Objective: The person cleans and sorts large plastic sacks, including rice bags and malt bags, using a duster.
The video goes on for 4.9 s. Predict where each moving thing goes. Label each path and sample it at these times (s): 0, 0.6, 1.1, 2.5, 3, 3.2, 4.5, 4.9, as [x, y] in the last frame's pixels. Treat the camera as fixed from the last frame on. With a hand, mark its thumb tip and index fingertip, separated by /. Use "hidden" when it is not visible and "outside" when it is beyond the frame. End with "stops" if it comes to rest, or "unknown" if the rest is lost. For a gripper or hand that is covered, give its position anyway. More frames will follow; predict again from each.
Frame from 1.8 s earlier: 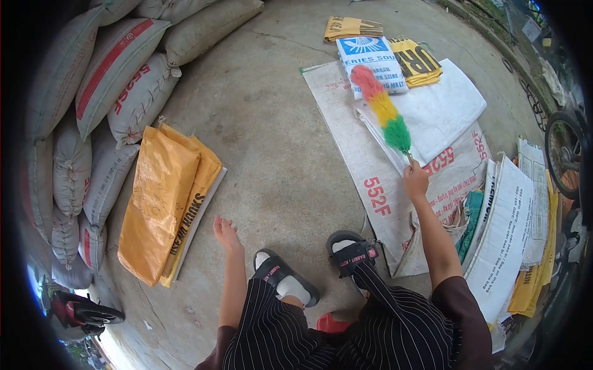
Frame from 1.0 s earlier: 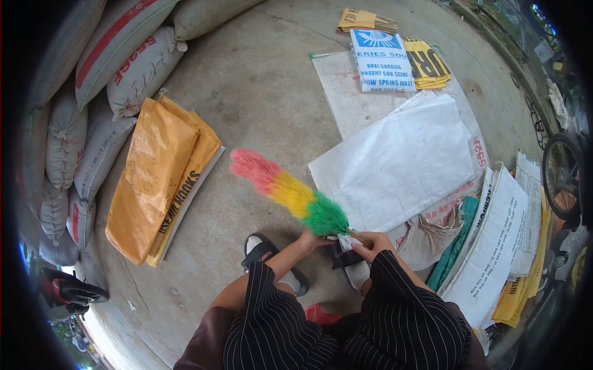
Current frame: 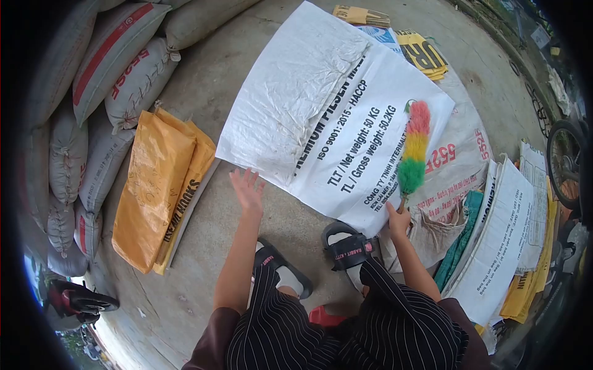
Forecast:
red, yellow and green feather duster: [415, 148] [441, 88] [484, 75] hidden [497, 84] [340, 159] [284, 137] [291, 118]
white Intermalt malt sack with red logo: [334, 120] [350, 128] [348, 154] [346, 71] [342, 143] [335, 147] [331, 156] [336, 154]
left hand: [237, 172]/[239, 166] [263, 139]/[261, 140] [208, 247]/[212, 247] [50, 105]/[67, 96] [211, 207]/[212, 209] [227, 229]/[235, 233] [231, 243]/[238, 247] [228, 250]/[235, 254]
right hand: [390, 205]/[395, 206] [448, 183]/[454, 193] [517, 169]/[521, 179] unknown

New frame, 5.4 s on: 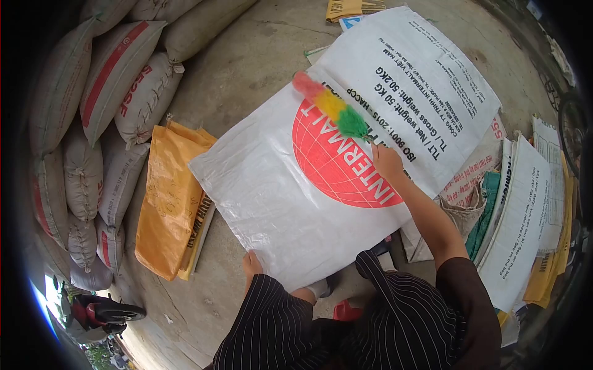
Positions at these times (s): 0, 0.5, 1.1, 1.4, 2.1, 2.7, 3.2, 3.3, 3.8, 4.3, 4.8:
red, yellow and green feather duster: [331, 105] [378, 96] [437, 142] [434, 141] [472, 141] [502, 137] [348, 136] [396, 103] [396, 99] [350, 78] [381, 47]
white Intermalt malt sack with red logo: [357, 143] [358, 139] [349, 144] [326, 153] [305, 167] [305, 171] [309, 166] [305, 168] [297, 170] [297, 173] [303, 174]
left hand: [249, 251]/[254, 256] [242, 226]/[248, 227] [213, 227]/[211, 222] [175, 243]/[172, 242] [175, 271]/[174, 276] [178, 267]/[176, 272] [181, 269]/[175, 267] [182, 273]/[175, 271] [179, 274]/[177, 276] [181, 275]/[177, 275] [190, 283]/[189, 286]
right hand: [374, 148]/[379, 153] [417, 146]/[419, 150] [452, 200]/[452, 205] [456, 197]/[457, 202] [478, 194]/[477, 199] [483, 178]/[481, 183] [402, 167]/[407, 172] [435, 150]/[438, 157] [430, 147]/[432, 154] [389, 137]/[392, 145] [408, 96]/[410, 100]

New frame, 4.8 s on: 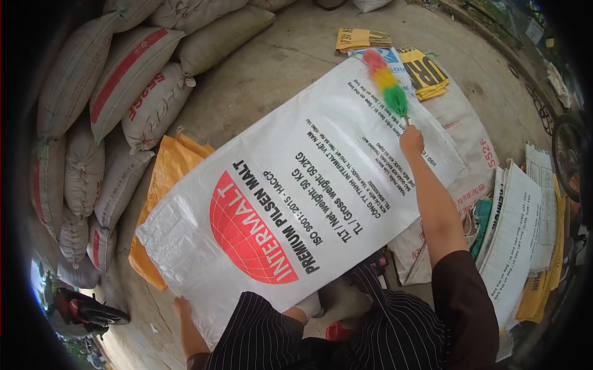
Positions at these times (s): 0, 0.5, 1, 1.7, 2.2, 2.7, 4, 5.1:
red, yellow and green feather duster: [385, 80] [388, 103] [379, 108] [359, 262] [287, 209] hidden hidden [467, 201]
white Intermalt malt sack with red logo: [301, 199] [300, 196] [301, 196] [283, 204] [94, 338] [198, 271] [358, 206] [379, 166]
left hand: [182, 294]/[180, 297] [181, 293]/[179, 296] [186, 297]/[184, 297] [139, 235]/[140, 239] unknown
right hand: [407, 128]/[408, 132] [415, 156]/[416, 161] [409, 159]/[412, 165] [434, 257]/[448, 268] [363, 215]/[385, 221] [406, 150]/[412, 164] [475, 242]/[469, 256] [460, 270]/[453, 279]

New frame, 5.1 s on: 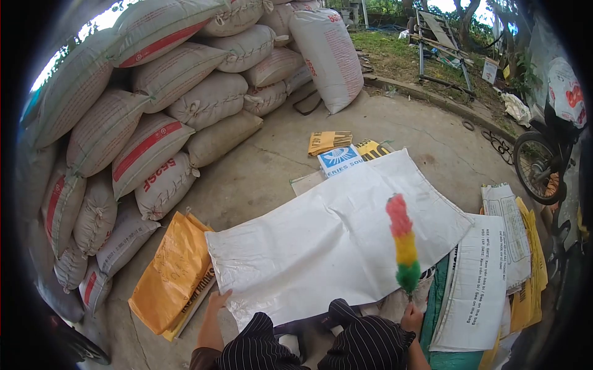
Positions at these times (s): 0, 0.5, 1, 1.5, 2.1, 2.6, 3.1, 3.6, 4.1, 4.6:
red, yellow and green feather duster: [405, 250] [292, 301] [281, 295] [277, 253] [249, 259] [279, 260] [309, 248] [417, 237] [427, 242] [416, 235]
white Intermalt malt sack with red logo: [338, 240] [325, 251] [316, 254] [315, 254] [324, 255] [329, 253] [329, 251] [309, 258] [295, 264] [294, 267]
left hand: [230, 291]/[226, 295] [227, 295]/[230, 306] [229, 308]/[233, 314] [231, 313]/[234, 320] [233, 313]/[234, 320] [232, 314]/[234, 320] [224, 298]/[226, 301] [207, 279]/[205, 280] [172, 291]/[167, 295] [172, 304]/[166, 304]
right hand: [411, 303]/[409, 312] [342, 289]/[351, 288] [326, 283]/[334, 283] [318, 262]/[326, 264] [295, 266]/[303, 268] [328, 258]/[335, 260] [350, 268]/[356, 273] [418, 284]/[417, 292] [431, 284]/[432, 289] [428, 272]/[429, 279]

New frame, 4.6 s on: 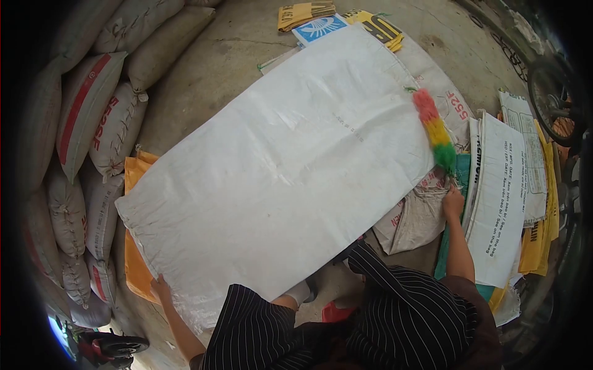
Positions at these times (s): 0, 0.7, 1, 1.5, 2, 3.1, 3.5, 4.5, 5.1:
red, yellow and green feather duster: [436, 132] [365, 100] [424, 100] [272, 130] [372, 61] [419, 89] [342, 235] [274, 195] [289, 180]
white Intermalt malt sack with red logo: [283, 176] [283, 176] [283, 180] [287, 173] [287, 178] [285, 174] [253, 190] [273, 182] [268, 188]
left hand: [160, 274]/[155, 276] [165, 284]/[162, 287] [165, 282]/[163, 287] [172, 285]/[169, 290] [174, 284]/[171, 289] [162, 253]/[151, 260] [125, 226]/[131, 237] [181, 285]/[170, 291] [174, 284]/[169, 279]
right hand: [452, 185]/[451, 193] [402, 146]/[405, 151] [431, 153]/[430, 162] [337, 145]/[342, 146] [403, 118]/[404, 124] [426, 147]/[421, 159] [417, 226]/[425, 236] [337, 227]/[344, 228] [343, 223]/[350, 225]

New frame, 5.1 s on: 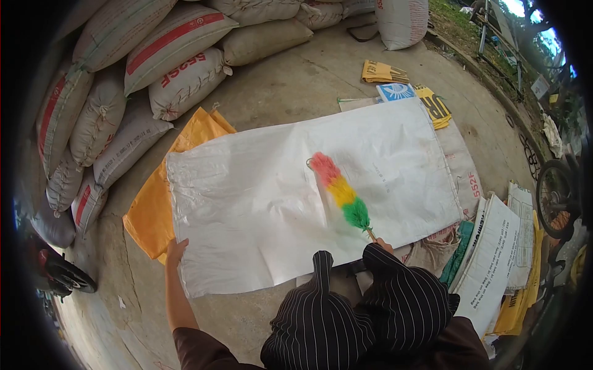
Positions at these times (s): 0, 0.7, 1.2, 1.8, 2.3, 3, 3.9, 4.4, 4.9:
red, yellow and green feather duster: [342, 192] [422, 171] [478, 155] [448, 158] [434, 157] [465, 181] [369, 166] [355, 172] [353, 178]
white Intermalt malt sack with red logo: [320, 194] [391, 157] [387, 160] [377, 172] [365, 173] [367, 180] [362, 178] [361, 177] [370, 167]
left hand: [188, 240]/[182, 234] [453, 97]/[441, 94] [453, 132]/[438, 112] [326, 187]/[305, 184] [315, 191]/[305, 198] [304, 198]/[300, 199] [300, 192]/[302, 191] [302, 190]/[302, 188] [344, 140]/[331, 128]
right hand: [373, 240]/[376, 245] [380, 239]/[376, 242] [446, 210]/[441, 208] [421, 206]/[423, 205] [412, 208]/[414, 208] [438, 217]/[436, 221] [386, 215]/[387, 221] [381, 215]/[383, 221] [374, 225]/[373, 234]

